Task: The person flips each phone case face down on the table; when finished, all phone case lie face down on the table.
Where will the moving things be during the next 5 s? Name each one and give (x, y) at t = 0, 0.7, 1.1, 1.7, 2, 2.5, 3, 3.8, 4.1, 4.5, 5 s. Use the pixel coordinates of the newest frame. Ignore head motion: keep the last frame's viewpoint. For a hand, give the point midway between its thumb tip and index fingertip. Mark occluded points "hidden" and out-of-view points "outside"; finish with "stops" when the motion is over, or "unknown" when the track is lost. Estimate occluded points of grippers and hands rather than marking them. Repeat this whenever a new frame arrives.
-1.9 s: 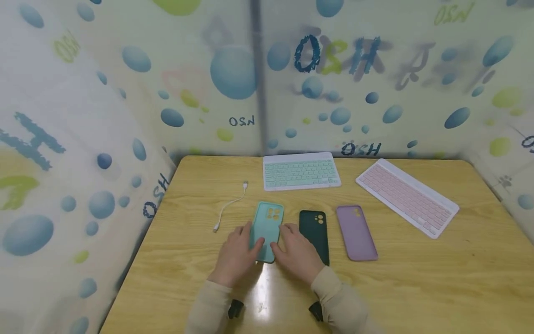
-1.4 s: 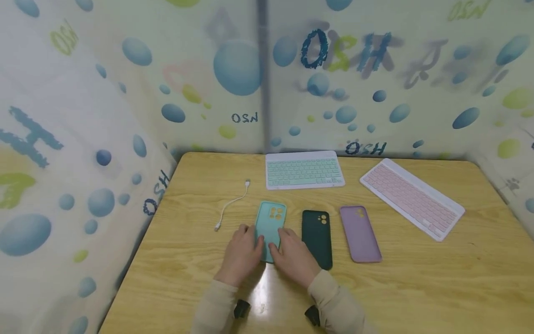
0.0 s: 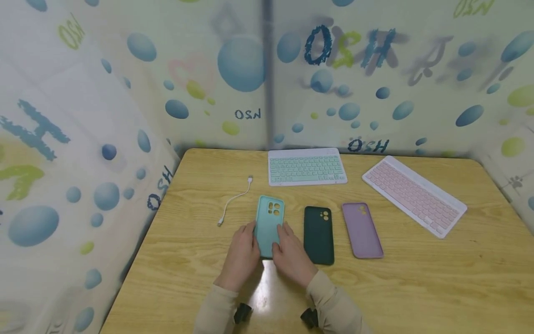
left hand: (250, 229) (253, 227) (261, 226) (264, 230) (267, 232) (266, 230) (267, 231) (265, 232) (265, 235) (264, 237) (262, 240)
right hand: (272, 233) (266, 227) (264, 226) (262, 231) (264, 235) (263, 228) (266, 229) (277, 220) (281, 225) (277, 230) (272, 239)

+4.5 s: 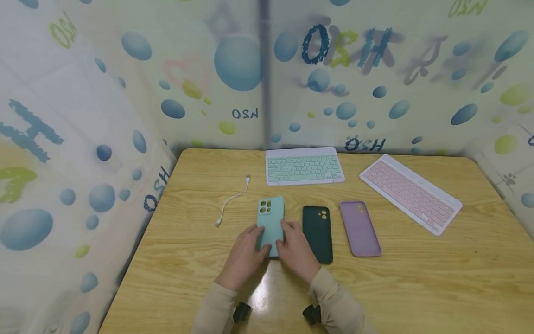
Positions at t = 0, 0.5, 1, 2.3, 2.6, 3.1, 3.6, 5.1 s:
left hand: (262, 237) (261, 240) (261, 239) (263, 238) (283, 238) (305, 244) (305, 247) (301, 240)
right hand: (276, 229) (270, 238) (269, 240) (274, 238) (299, 231) (320, 236) (318, 238) (317, 230)

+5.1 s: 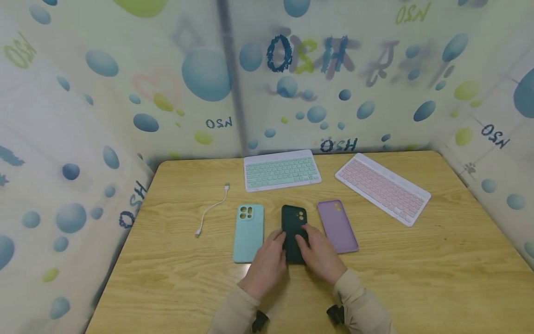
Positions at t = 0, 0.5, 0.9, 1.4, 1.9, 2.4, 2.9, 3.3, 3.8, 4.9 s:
left hand: (280, 242) (280, 239) (282, 239) (285, 240) (287, 238) (291, 244) (291, 243) (291, 242) (292, 246) (293, 250)

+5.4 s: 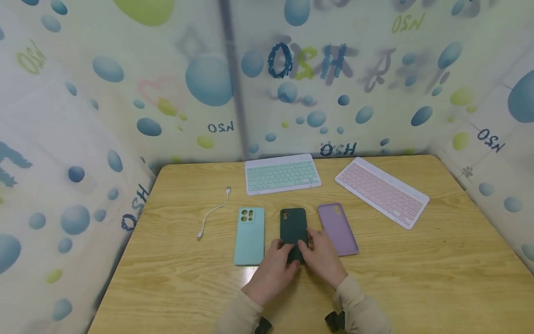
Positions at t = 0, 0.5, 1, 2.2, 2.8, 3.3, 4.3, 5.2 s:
left hand: (292, 255) (291, 257) (291, 254) (332, 249) (331, 252) (331, 253) (329, 241) (330, 237)
right hand: (299, 236) (295, 237) (304, 234) (338, 229) (339, 230) (337, 232) (335, 228) (332, 231)

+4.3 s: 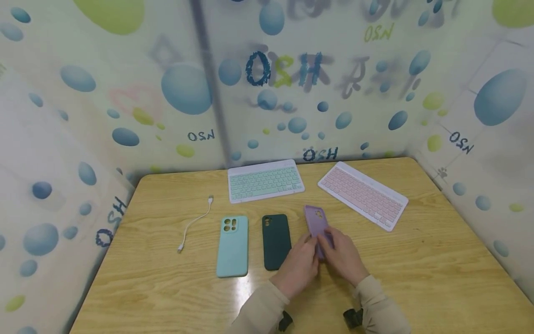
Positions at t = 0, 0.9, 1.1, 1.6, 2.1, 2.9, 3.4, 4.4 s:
left hand: (313, 247) (314, 242) (315, 242) (318, 238) (321, 239) (323, 240) (324, 249) (324, 255)
right hand: (319, 233) (316, 235) (315, 235) (314, 234) (314, 235) (321, 232) (327, 232) (332, 231)

